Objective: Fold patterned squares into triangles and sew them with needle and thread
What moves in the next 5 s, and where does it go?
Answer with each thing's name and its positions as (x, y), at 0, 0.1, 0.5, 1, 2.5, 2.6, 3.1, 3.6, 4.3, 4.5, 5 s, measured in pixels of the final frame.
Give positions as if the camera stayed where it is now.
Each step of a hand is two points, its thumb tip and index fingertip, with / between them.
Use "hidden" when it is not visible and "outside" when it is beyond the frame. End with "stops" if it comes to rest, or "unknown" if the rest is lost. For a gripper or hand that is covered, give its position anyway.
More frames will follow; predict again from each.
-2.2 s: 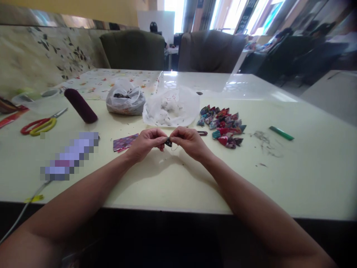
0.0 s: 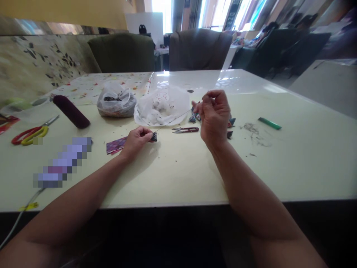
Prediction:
dark patterned fabric triangle: (153, 137) (152, 136) (161, 139) stops
needle with thread: (202, 100) (208, 100) (164, 126) (160, 135) stops
right hand: (202, 96)/(193, 95) (207, 96)/(197, 95) (166, 127)/(167, 129) (160, 135)/(164, 138) (162, 135)/(164, 139) (162, 135)/(164, 139) (162, 134)/(163, 138) (161, 134)/(162, 137) (160, 135)/(162, 136) (160, 135)/(161, 137) (160, 135)/(163, 138)

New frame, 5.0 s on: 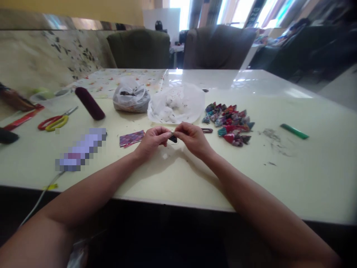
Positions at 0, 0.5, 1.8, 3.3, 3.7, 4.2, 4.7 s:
dark patterned fabric triangle: (173, 138) (173, 139) (161, 124) (176, 153) (174, 152) (178, 159) (181, 160)
needle with thread: (174, 132) (174, 135) (174, 134) hidden hidden (179, 139) (188, 127)
left hand: (174, 134)/(170, 136) (173, 136)/(172, 137) (158, 120)/(157, 120) (178, 150)/(177, 149) (177, 148)/(176, 148) (182, 155)/(179, 155) (184, 153)/(181, 153)
right hand: (175, 133)/(177, 136) (174, 135)/(175, 137) (176, 131)/(179, 133) (174, 140)/(175, 143) (173, 141)/(174, 143) (179, 127)/(183, 130) (198, 106)/(203, 112)

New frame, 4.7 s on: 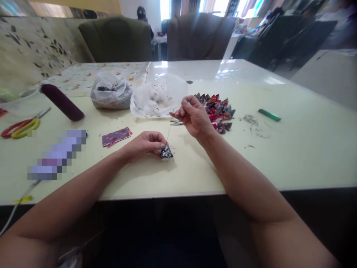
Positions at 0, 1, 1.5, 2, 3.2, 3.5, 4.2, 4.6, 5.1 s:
dark patterned fabric triangle: (166, 153) (160, 135) (153, 131) (155, 131) (157, 131) (149, 129) (142, 129) (138, 131) (144, 132)
needle with thread: (171, 119) (176, 113) (158, 129) (158, 128) (160, 128) (158, 129) (161, 128) (161, 127) (153, 133)
left hand: (168, 146)/(165, 146) (159, 130)/(157, 130) (154, 123)/(151, 126) (155, 125)/(152, 127) (160, 130)/(157, 127) (161, 130)/(157, 128) (141, 109)/(147, 126) (136, 109)/(140, 129) (140, 114)/(146, 127)
right hand: (179, 97)/(184, 103) (176, 111)/(177, 112) (160, 130)/(161, 131) (161, 129)/(164, 131) (156, 128)/(161, 129) (156, 128)/(160, 130) (158, 125)/(165, 129) (160, 126)/(164, 130) (153, 134)/(157, 133)

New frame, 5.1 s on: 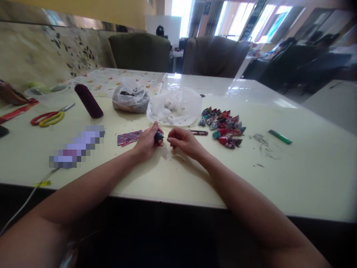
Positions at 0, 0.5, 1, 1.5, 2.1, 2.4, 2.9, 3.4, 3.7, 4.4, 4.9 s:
dark patterned fabric triangle: (158, 137) (166, 132) (167, 133) (168, 134) (168, 134) (168, 137) (156, 133) (149, 127) (143, 124) (141, 122) (156, 134)
needle with thread: (167, 138) (171, 133) (172, 133) (172, 134) (173, 132) (178, 128) (175, 133) (192, 121) (189, 122) (193, 114) (176, 130)
small thread snips: (197, 132) (197, 132) (197, 132) (197, 132) (197, 132) (197, 132) (197, 132) (188, 142) (195, 135) stops
left hand: (158, 120)/(161, 132) (168, 132)/(170, 129) (171, 138)/(170, 131) (171, 138)/(170, 132) (169, 136)/(169, 130) (167, 138)/(171, 133) (163, 125)/(161, 130) (153, 121)/(151, 124) (145, 118)/(144, 121) (142, 116)/(141, 120) (158, 121)/(160, 130)
right hand: (168, 139)/(170, 140) (169, 135)/(172, 134) (172, 134)/(174, 136) (173, 135)/(174, 137) (174, 133)/(176, 135) (178, 129)/(175, 124) (174, 132)/(177, 135) (192, 119)/(195, 121) (191, 120)/(193, 124) (200, 113)/(206, 116) (176, 129)/(181, 131)

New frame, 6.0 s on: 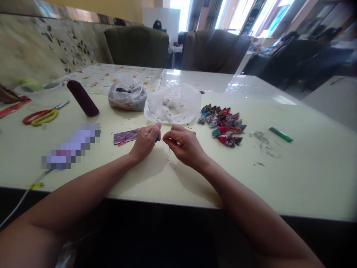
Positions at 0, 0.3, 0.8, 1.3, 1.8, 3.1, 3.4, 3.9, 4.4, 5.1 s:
needle with thread: (163, 139) (163, 140) (164, 140) (164, 140) (164, 140) (165, 140) (165, 140) (166, 139) (180, 125) (193, 118)
left hand: (163, 123)/(159, 139) (163, 125)/(160, 141) (162, 121)/(161, 139) (161, 121)/(159, 137) (164, 123)/(159, 139) (162, 121)/(161, 137) (163, 122)/(161, 139) (162, 121)/(162, 138) (157, 117)/(163, 131) (167, 127)/(164, 141)
right hand: (167, 139)/(165, 145) (166, 140)/(166, 147) (163, 140)/(165, 142) (165, 138)/(165, 143) (166, 139)/(165, 145) (164, 138)/(167, 143) (165, 139)/(166, 143) (165, 138)/(168, 142) (179, 122)/(181, 125) (194, 116)/(198, 118)

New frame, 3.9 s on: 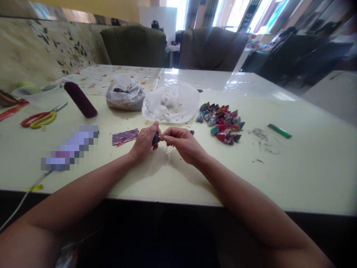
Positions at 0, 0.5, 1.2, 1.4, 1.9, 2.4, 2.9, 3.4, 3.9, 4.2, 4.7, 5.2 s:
dark patterned fabric triangle: (156, 138) (155, 133) (159, 140) (157, 138) (151, 132) (149, 131) (144, 130) (146, 131) (151, 134) stops
needle with thread: (162, 138) (176, 123) (190, 116) (191, 120) (201, 118) (206, 119) (160, 130) (160, 130) hidden hidden hidden hidden
small thread snips: (192, 132) (192, 132) (192, 132) (192, 132) (192, 132) (192, 132) (181, 142) (175, 141) (160, 130) (164, 132) (163, 134) (166, 126)
left hand: (159, 121)/(160, 137) (155, 117)/(161, 130) (165, 126)/(162, 140) (162, 125)/(159, 140) (158, 124)/(158, 128) (156, 123)/(156, 122) (149, 120)/(150, 121) (150, 118)/(154, 121) (155, 117)/(162, 122) (157, 117)/(166, 125) (157, 116)/(167, 124) (156, 115)/(163, 124)
right hand: (162, 137)/(165, 141) (176, 121)/(179, 124) (192, 115)/(195, 116) (197, 113)/(201, 115) (205, 113)/(210, 115) (209, 113)/(210, 114) (187, 138)/(181, 137) (183, 141)/(184, 142) (167, 129)/(163, 137) (165, 132)/(163, 139) (165, 132)/(164, 139) (169, 128)/(166, 133)

